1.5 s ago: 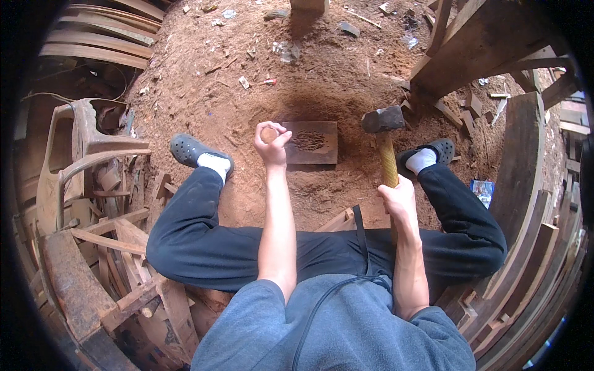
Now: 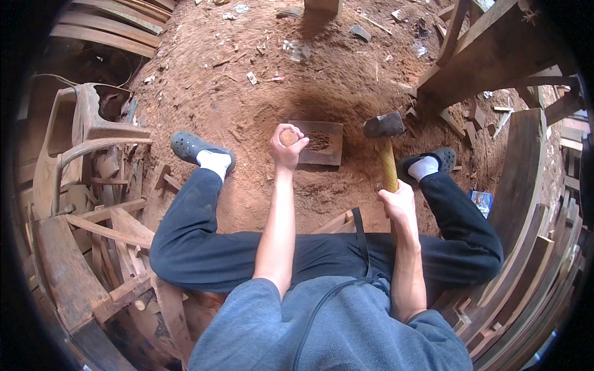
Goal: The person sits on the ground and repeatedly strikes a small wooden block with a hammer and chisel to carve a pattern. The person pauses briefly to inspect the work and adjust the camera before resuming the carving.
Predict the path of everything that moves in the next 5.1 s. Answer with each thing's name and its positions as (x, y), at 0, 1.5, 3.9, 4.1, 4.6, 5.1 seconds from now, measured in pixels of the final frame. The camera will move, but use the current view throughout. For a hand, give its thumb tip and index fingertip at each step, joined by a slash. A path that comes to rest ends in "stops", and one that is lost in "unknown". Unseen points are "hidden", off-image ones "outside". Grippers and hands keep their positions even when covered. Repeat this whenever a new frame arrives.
hammer with yellow handle: (388, 158) (332, 150) (331, 160) stops
left hand: (307, 138)/(297, 132) (322, 138)/(316, 125) (325, 144)/(316, 138) (326, 141)/(315, 136) (324, 140)/(317, 130) (318, 141)/(316, 134)
right hand: (381, 194)/(385, 194) (350, 184)/(353, 175) (336, 188)/(344, 185) stops

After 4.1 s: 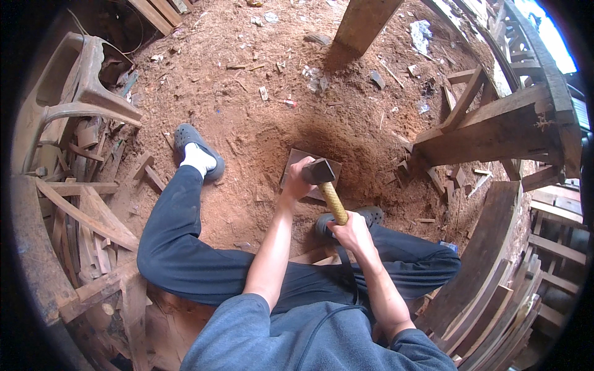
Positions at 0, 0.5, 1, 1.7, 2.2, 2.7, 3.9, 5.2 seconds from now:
hammer with yellow handle: (331, 195) (333, 194) (330, 195) (332, 195) (332, 196) (499, 231) (455, 243) (383, 205)
right hand: (332, 223)/(337, 221) (337, 224)/(339, 221) (335, 225)/(337, 222) (337, 225)/(338, 222) (335, 226)/(338, 219) (426, 222)/(439, 226) (387, 220)/(397, 222) (373, 237)/(376, 236)

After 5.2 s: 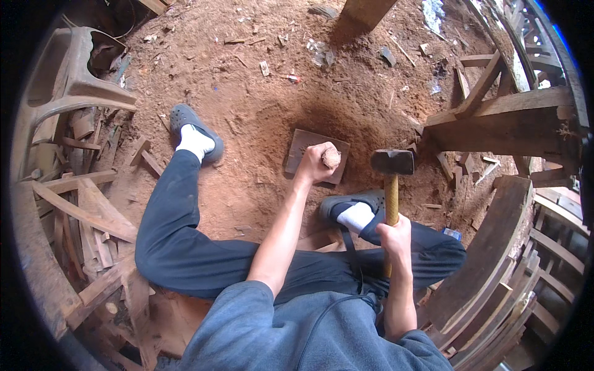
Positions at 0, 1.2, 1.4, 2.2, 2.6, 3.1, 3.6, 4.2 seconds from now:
hammer with yellow handle: (392, 193) (394, 194) (389, 194) (388, 194) (384, 195) (384, 195) (353, 184) (337, 177)
chisel with wooden handle: (329, 159) (309, 158) (318, 163) (283, 147) (290, 149) (293, 150) (308, 154) hidden
left hand: (338, 160)/(334, 155) (323, 164)/(317, 156) (328, 165)/(323, 158) (304, 151)/(296, 143) (310, 154)/(301, 147) (312, 156)/(304, 148) (321, 159)/(317, 152) (327, 159)/(324, 147)
right hand: (379, 226)/(383, 225) (382, 228)/(385, 228) (379, 230)/(380, 228) (378, 230)/(380, 229) (375, 231)/(375, 226) (376, 230)/(375, 224) (354, 216)/(357, 209) (346, 208)/(348, 201)

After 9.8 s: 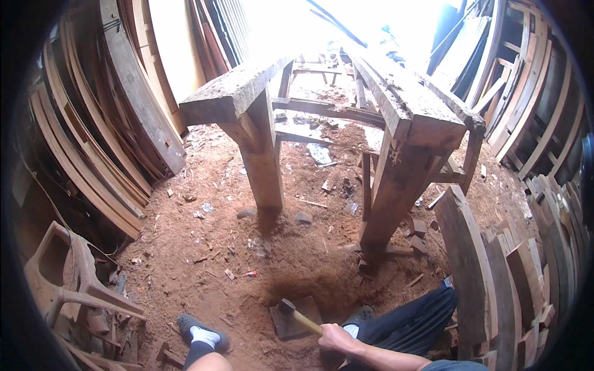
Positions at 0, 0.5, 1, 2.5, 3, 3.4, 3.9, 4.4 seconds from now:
hammer with yellow handle: (303, 319) (303, 319) (302, 318) (309, 319) (314, 320) (314, 321) (315, 323) (354, 288)
left hand: (215, 329)/(211, 325) (216, 326)/(214, 321) (190, 299)/(182, 279) (148, 349)/(117, 342) (289, 324)/(272, 299) (303, 318)/(296, 309) (304, 317)/(297, 310) (303, 311)/(295, 311)
right hand: (321, 336)/(322, 334) (321, 335)/(322, 333) (322, 335)/(321, 333) (328, 335)/(325, 332) (328, 334)/(327, 332) (327, 335)/(327, 332) (321, 341)/(326, 333) (343, 314)/(349, 309)

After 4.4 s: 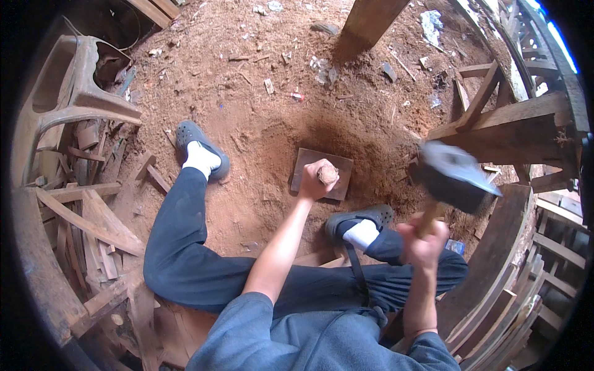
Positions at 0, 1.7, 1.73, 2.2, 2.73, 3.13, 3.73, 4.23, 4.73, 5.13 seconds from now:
hammer with yellow handle: (434, 206) (506, 255) (508, 267) (404, 199) (399, 214) (401, 209) (404, 215) (413, 212) (396, 205) (391, 200)
chisel with wooden handle: (327, 174) (339, 183) (339, 183) (342, 180) (343, 173) (286, 158) (346, 171) (348, 167) (353, 170) (345, 180)
left hand: (340, 177)/(332, 172) (344, 181)/(340, 180) (344, 181)/(340, 180) (346, 180)/(343, 176) (359, 183)/(348, 171) (306, 166)/(297, 160) (352, 177)/(351, 168) (354, 176)/(353, 165) (357, 179)/(355, 168) (351, 189)/(351, 177)
right hand: (401, 226)/(411, 225) (439, 243)/(442, 248) (458, 249)/(458, 255) (388, 232)/(392, 231) (387, 247)/(390, 245) (387, 241)/(392, 240) (388, 251)/(393, 248) (393, 248)/(399, 246) (378, 246)/(383, 243) (375, 240)/(382, 235)

